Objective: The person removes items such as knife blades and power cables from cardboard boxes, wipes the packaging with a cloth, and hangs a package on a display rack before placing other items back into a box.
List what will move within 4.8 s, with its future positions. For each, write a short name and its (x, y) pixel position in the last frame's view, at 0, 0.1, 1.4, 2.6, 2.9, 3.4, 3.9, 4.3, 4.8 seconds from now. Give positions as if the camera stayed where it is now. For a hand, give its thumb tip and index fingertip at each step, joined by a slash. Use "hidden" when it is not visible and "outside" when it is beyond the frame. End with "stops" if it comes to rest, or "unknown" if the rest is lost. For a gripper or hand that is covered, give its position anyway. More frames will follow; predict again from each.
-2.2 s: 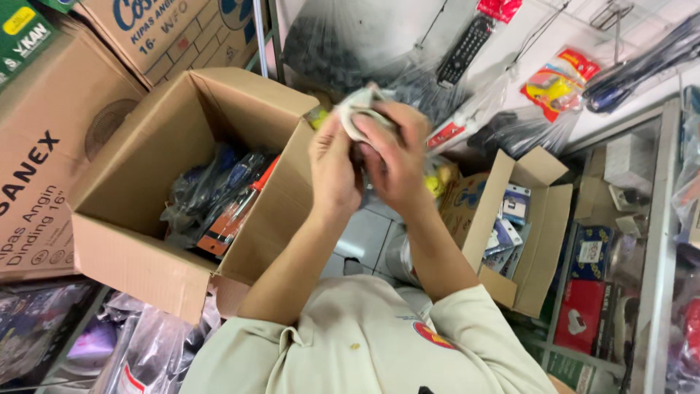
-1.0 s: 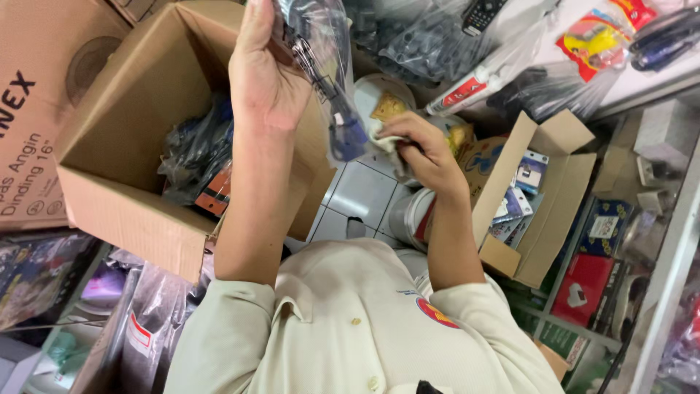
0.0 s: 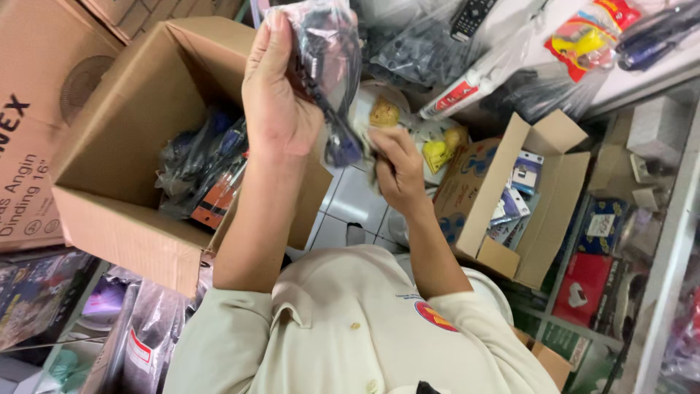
pale green wiping cloth: (370, 151) (379, 164) (372, 199) (379, 169) (366, 113) (422, 165) (367, 163) (396, 178) (344, 190)
black cable with blue plugs in clear bag: (330, 82) (330, 83) (341, 115) (302, 105) (316, 91) (271, 102) (312, 101) (283, 91) (295, 101)
left hand: (276, 15)/(300, 4) (270, 17)/(297, 6) (246, 112)/(295, 45) (254, 62)/(293, 57) (284, 69)/(314, 60) (177, 47)/(224, 37) (255, 49)/(289, 48) (188, 39)/(202, 16) (227, 62)/(246, 46)
right hand: (385, 153)/(370, 131) (393, 152)/(379, 133) (390, 157)/(366, 163) (395, 177)/(390, 157) (367, 168)/(363, 142) (436, 156)/(433, 135) (370, 160)/(377, 146) (421, 153)/(407, 164) (360, 172)/(352, 167)

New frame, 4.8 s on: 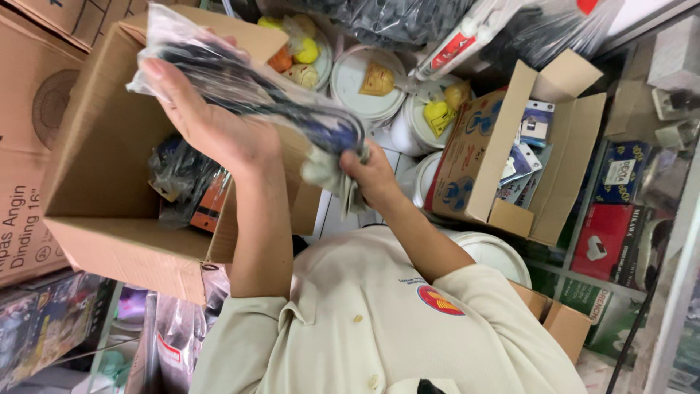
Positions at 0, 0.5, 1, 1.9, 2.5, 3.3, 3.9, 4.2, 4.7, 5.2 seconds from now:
pale green wiping cloth: (331, 177) (422, 160) (466, 104) (659, 28) outside outside outside outside outside outside
black cable with blue plugs in clear bag: (254, 93) (360, 111) (413, 100) (509, 84) (616, 84) (616, 55) outside outside outside outside
left hand: (152, 70)/(175, 44) (315, 46)/(349, 37) (451, 51)/(455, 56) (650, 6)/outside outside outside outside outside outside outside
right hand: (344, 156)/(337, 150) (432, 132)/(447, 94) (477, 66)/(483, 68) outside/(665, 7) outside outside outside outside outside outside

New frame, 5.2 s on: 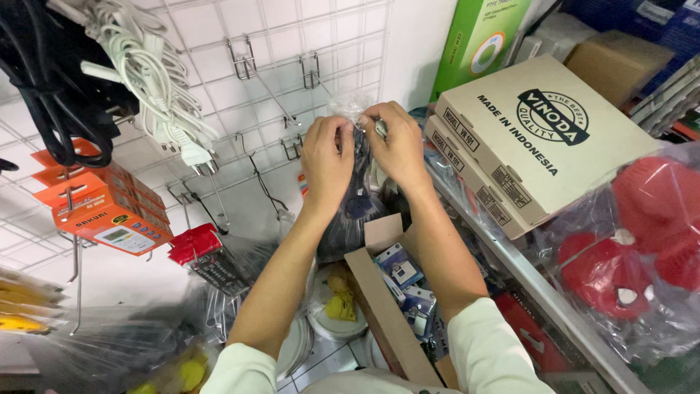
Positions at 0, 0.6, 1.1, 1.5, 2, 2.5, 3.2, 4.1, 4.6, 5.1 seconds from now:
pale green wiping cloth: (378, 142) (304, 313) outside outside outside outside hidden outside outside hidden
black cable with blue plugs in clear bag: (359, 170) (333, 181) (333, 181) (333, 181) hidden hidden hidden hidden hidden hidden
left hand: (349, 123)/(345, 123) (301, 311)/(303, 289) outside outside unknown
right hand: (362, 118)/(365, 114) (322, 308)/(300, 298) outside outside outside unknown

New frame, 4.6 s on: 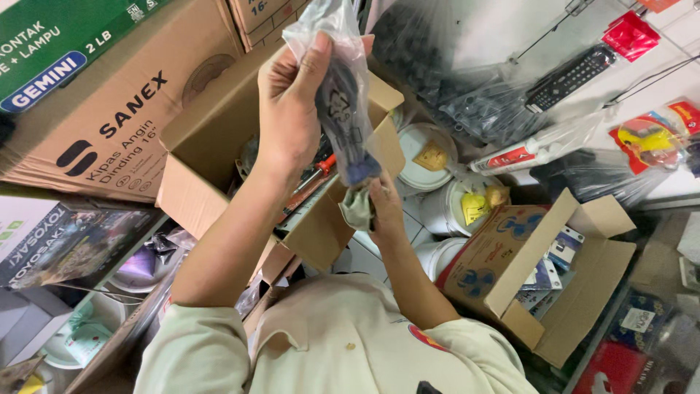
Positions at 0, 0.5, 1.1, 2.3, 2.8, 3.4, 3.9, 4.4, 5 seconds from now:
pale green wiping cloth: (358, 208) (361, 99) (409, 95) (394, 27) (442, 130) (430, 126) (368, 45) (372, 27) (334, 125)
black cable with blue plugs in clear bag: (342, 98) (353, 101) (365, 108) (370, 110) (385, 131) (382, 132) (358, 129) (337, 118) (311, 55)
left hand: (322, 46)/(353, 47) (350, 55)/(381, 56) (369, 84)/(369, 82) (365, 91)/(382, 85) (380, 119)/(387, 118) (377, 117)/(388, 123) (359, 86)/(376, 88) (319, 64)/(348, 61) outside
right hand: (382, 178)/(370, 161) (364, 120)/(358, 95) (390, 75)/(406, 68) (416, 47)/(408, 27) (411, 115)/(397, 89) (402, 92)/(404, 91) (371, 95)/(365, 78) (386, 59)/(384, 41) (321, 155)/(307, 136)

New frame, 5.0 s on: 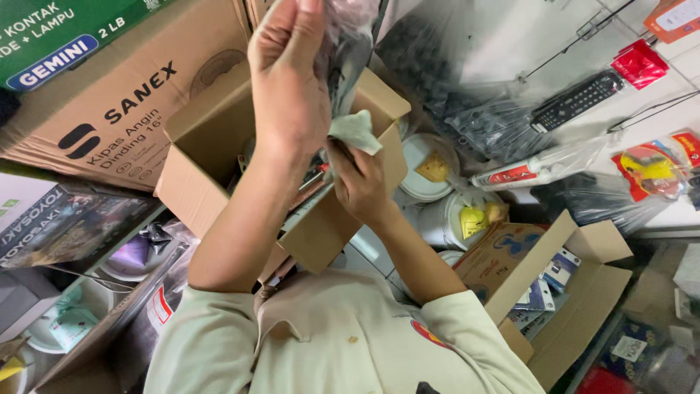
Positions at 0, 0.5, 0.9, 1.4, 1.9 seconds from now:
pale green wiping cloth: (354, 131) (389, 102) (459, 82) (435, 107) (391, 158)
black cable with blue plugs in clear bag: (346, 60) (369, 34) (356, 81) (338, 76) (350, 80)
left hand: (312, 1)/(332, 2) outside/(331, 3) outside outside outside/(354, 28)
right hand: (339, 160)/(327, 140) (356, 138)/(354, 109) (432, 129)/(484, 79) (427, 134)/(468, 93) (396, 168)/(404, 137)

